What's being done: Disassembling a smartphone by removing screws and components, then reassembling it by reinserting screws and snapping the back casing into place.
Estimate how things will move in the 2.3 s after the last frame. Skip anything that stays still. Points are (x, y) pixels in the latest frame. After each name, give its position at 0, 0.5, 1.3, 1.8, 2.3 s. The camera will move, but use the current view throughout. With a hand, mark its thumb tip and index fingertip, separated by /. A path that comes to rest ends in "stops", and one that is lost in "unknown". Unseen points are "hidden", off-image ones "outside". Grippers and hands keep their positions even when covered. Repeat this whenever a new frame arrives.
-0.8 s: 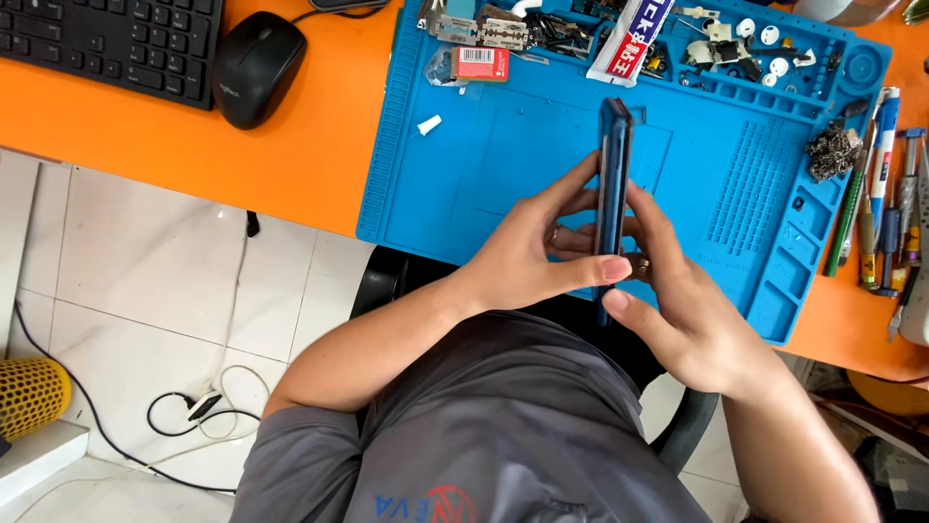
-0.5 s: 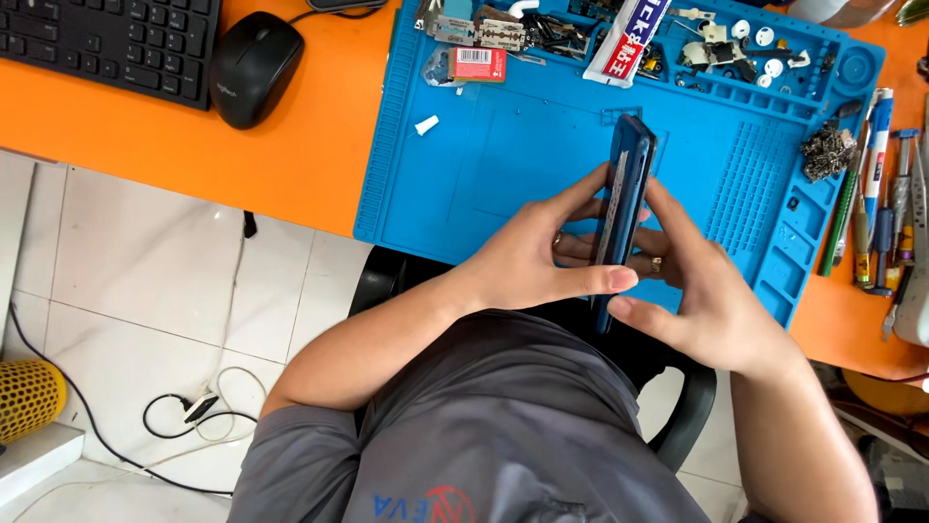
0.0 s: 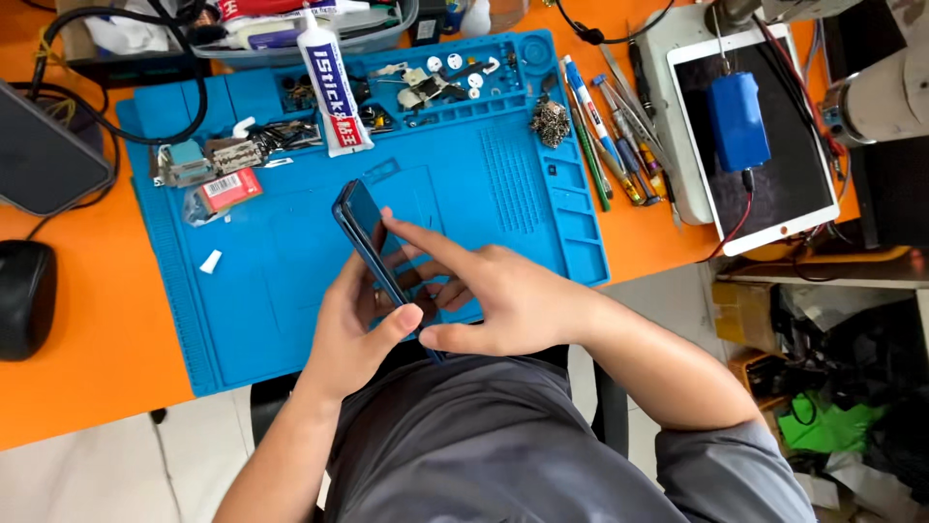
dark blue smartphone: (382, 264) (377, 269) (323, 255) (331, 279) (321, 281)
left hand: (427, 299)/(395, 211) (392, 313)/(352, 205) (332, 267)/(327, 202) (338, 296)/(293, 240) (321, 271)/(306, 234)
right hand: (431, 324)/(397, 219) (398, 334)/(366, 229) (410, 336)/(435, 315) (428, 292)/(455, 281) (396, 304)/(434, 301)

